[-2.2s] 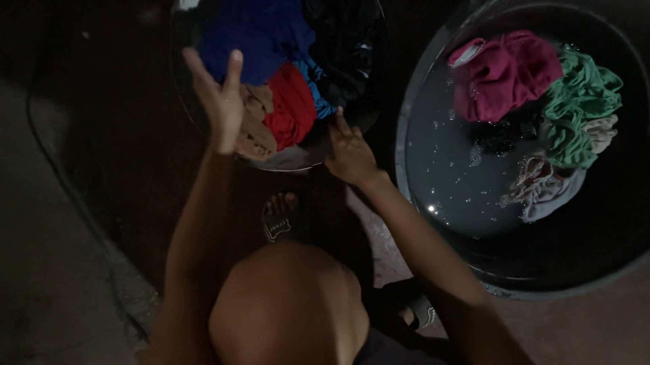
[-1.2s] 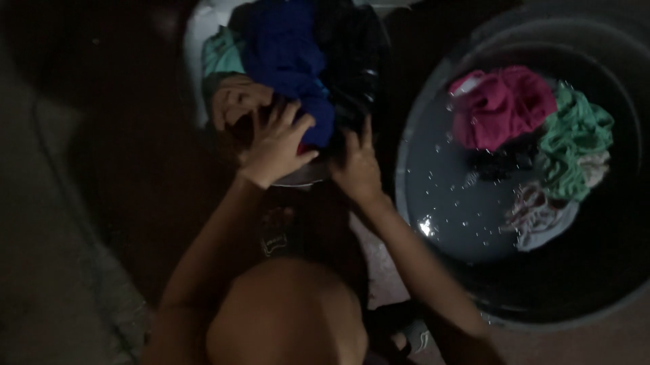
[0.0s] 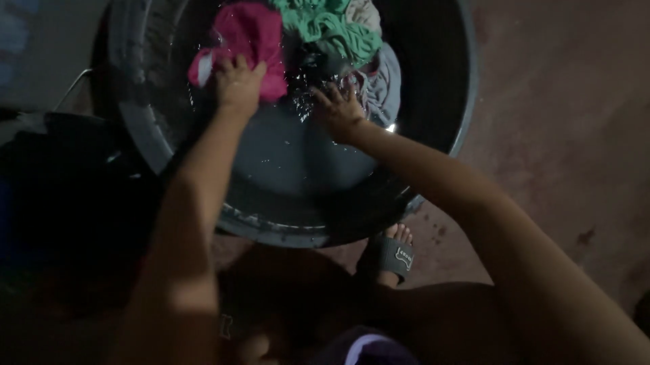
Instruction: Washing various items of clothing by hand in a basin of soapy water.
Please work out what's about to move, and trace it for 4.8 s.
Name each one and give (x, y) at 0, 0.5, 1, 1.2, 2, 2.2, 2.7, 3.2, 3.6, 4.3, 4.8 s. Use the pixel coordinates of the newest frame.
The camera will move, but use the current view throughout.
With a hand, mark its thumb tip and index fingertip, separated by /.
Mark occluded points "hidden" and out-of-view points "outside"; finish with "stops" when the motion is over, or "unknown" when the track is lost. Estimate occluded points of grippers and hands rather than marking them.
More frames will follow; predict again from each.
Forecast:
pink garment: (247, 46) (273, 115) (291, 109) (283, 104) (294, 113) (323, 115) (279, 135) (266, 116) (259, 121) (278, 130) (295, 142)
left hand: (251, 101)/(259, 64) (255, 115)/(273, 73) (255, 98)/(234, 73) (260, 160)/(267, 108) (259, 114)/(269, 103) (273, 92)/(267, 82) (205, 88)/(202, 73) (243, 119)/(240, 106) (242, 137)/(240, 125) (294, 172)/(288, 139) (296, 141)/(295, 127)
right hand: (327, 128)/(309, 107) (299, 139)/(287, 86) (326, 102)/(338, 96) (299, 145)/(301, 108) (316, 122)/(303, 114) (329, 113)/(305, 97) (314, 127)/(301, 93) (307, 178)/(299, 134) (307, 123)/(293, 103) (306, 158)/(289, 148) (319, 152)/(318, 125)

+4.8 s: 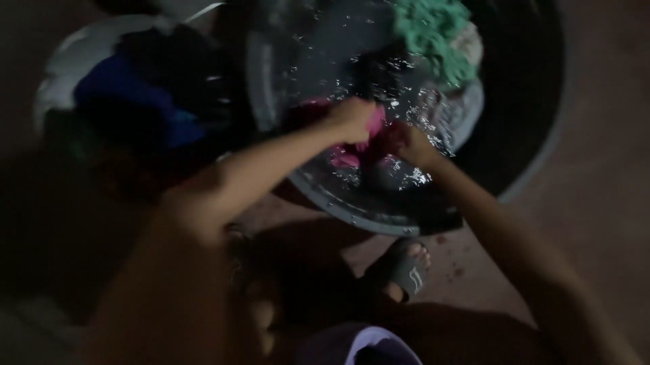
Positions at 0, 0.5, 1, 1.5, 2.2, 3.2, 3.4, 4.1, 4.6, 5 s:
pink garment: (366, 137) (393, 88) (369, 112) (357, 98) (410, 94) (374, 109) (389, 97) (400, 63) (421, 129) (395, 136)
left hand: (369, 136)/(372, 123) (380, 82)/(378, 49) (375, 83)/(411, 82) (343, 69)/(358, 62) (405, 114)/(410, 71) (398, 157)/(391, 157) (406, 160)/(412, 156) (420, 54)/(410, 14) (434, 151)/(435, 120) (433, 183)/(429, 184)
right hand: (383, 155)/(389, 130) (407, 99)/(414, 84) (364, 129)/(373, 91) (360, 158)/(397, 65) (402, 83)/(381, 78) (340, 98)/(350, 93) (359, 68)/(371, 90) (445, 74)/(381, 72) (411, 97)/(393, 94) (367, 129)/(367, 133)

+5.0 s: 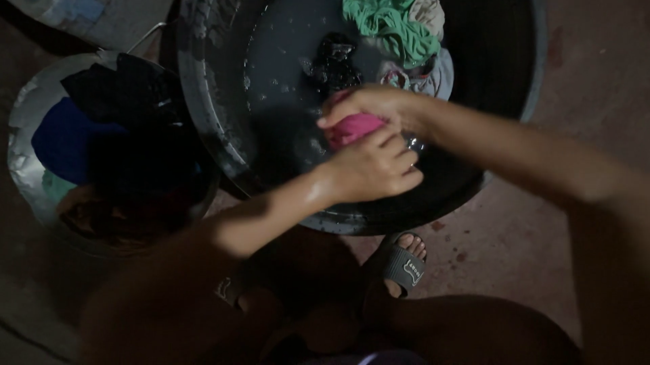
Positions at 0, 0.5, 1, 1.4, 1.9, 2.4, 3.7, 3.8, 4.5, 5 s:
pink garment: (354, 126) (359, 125) (366, 101) (168, 75) (87, 157) (85, 132) stops
mint green garment: (391, 25) (391, 25) (391, 25) (391, 25) (391, 25) (391, 25) (355, 129) (353, 127) (317, 68) (351, 77)
left hand: (403, 168)/(400, 170) (401, 155)/(399, 151) (401, 105)/(412, 104) (141, 50)/(144, 11) (128, 155)/(84, 137) (171, 104)/(141, 52) (305, 125)/(319, 106) (300, 118)/(325, 87) outside (301, 95)/(326, 94)
right hand: (325, 124)/(329, 127) (336, 118)/(329, 110) (336, 90)/(336, 83) (190, 50)/(170, 80) (180, 186)/(188, 142) (203, 108)/(189, 101) (406, 151)/(403, 140) (413, 140)/(417, 133) (436, 109)/(432, 102) (489, 107)/(458, 96)

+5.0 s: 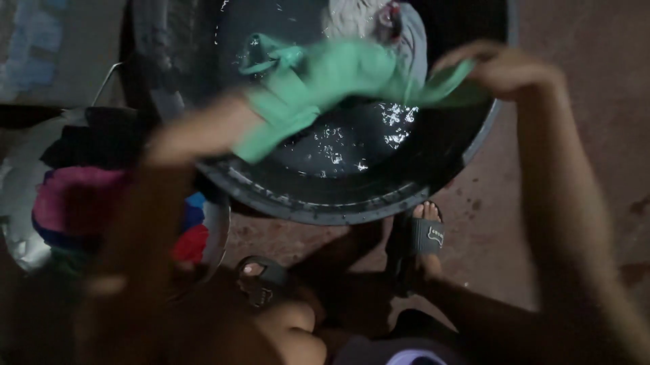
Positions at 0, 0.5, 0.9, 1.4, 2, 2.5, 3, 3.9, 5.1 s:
mint green garment: (325, 81) (321, 118) (323, 132) (294, 105) (305, 116) (351, 124) (350, 111) (324, 143) (329, 85)
left hand: (280, 116)/(305, 106) (304, 135)/(296, 129) (302, 117)/(291, 84) (255, 89)/(246, 81) (310, 78)/outside (321, 103)/(314, 91) (238, 71)/(242, 66) (318, 175)/(308, 135) (173, 38)/(173, 17)
right hand: (474, 78)/(439, 73) (380, 106)/(365, 98) (275, 68)/(262, 22) outside (318, 143)/(300, 131) (421, 57)/(400, 24) (481, 45)/(470, 17) (331, 146)/(312, 112) (459, 13)/outside

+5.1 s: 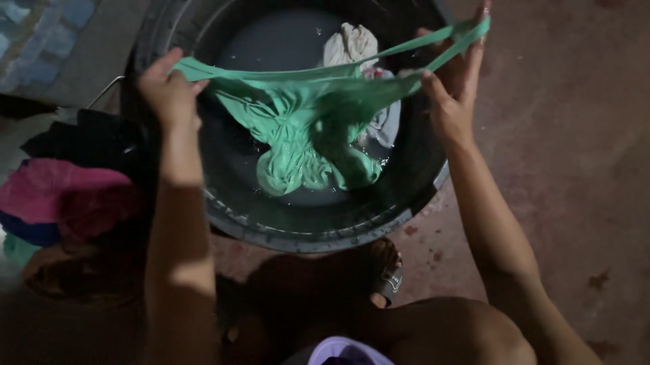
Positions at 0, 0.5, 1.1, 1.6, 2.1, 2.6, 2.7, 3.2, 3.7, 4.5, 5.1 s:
mint green garment: (310, 122) (304, 141) (307, 147) (309, 135) (323, 151) (307, 104) (314, 114) (323, 107) (306, 111) (326, 129) (328, 139)
left hand: (178, 69)/(181, 51) (227, 86)/(233, 78) (288, 129)/(298, 110) (245, 75)/(258, 71) (321, 86)/(325, 75) (282, 44)/(287, 43) (265, 75)/(266, 72) (361, 157)/(328, 116) (273, 110)/(295, 82) (295, 112)/(331, 106) (328, 131)/(336, 118)
right hand: (425, 72)/(479, 23) (349, 112)/(347, 69) (309, 122)/(306, 107) (368, 97)/(366, 95) (354, 115)/(351, 76) (336, 117)/(332, 112) (345, 118)/(344, 104) (307, 142)/(320, 83) (347, 104)/(326, 108) (332, 143)/(318, 125) (320, 108)/(309, 114)

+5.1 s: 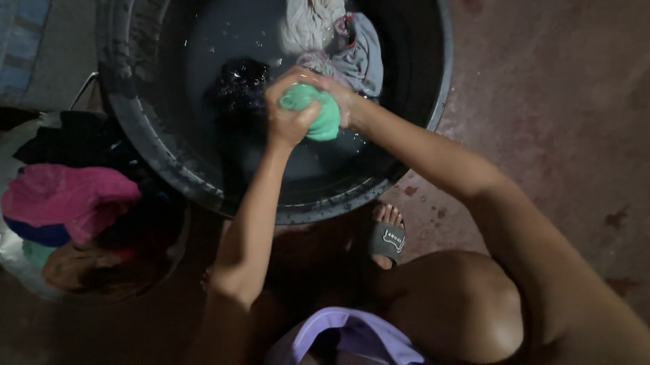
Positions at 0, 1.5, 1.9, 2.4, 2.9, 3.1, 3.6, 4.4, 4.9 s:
mint green garment: (315, 112) (322, 142) (300, 101) (283, 80) (320, 128) (307, 117) (294, 102) (44, 298) (52, 302)
left hand: (311, 102)/(319, 88) (335, 182)/(342, 176) (302, 76)/(303, 71) (255, 51)/(251, 41) (340, 179)/(343, 170) (331, 164)/(336, 157) (316, 147)/(319, 139) (102, 262)/(62, 261) (184, 196)/(155, 168)
right hand: (305, 81)/(294, 89) (271, 137)/(287, 135) (252, 104)/(249, 112) (321, 53)/(299, 56) (275, 116)/(259, 104) (267, 98)/(257, 81) (272, 70)/(264, 61) (143, 271)/(93, 268) (265, 181)/(242, 177)

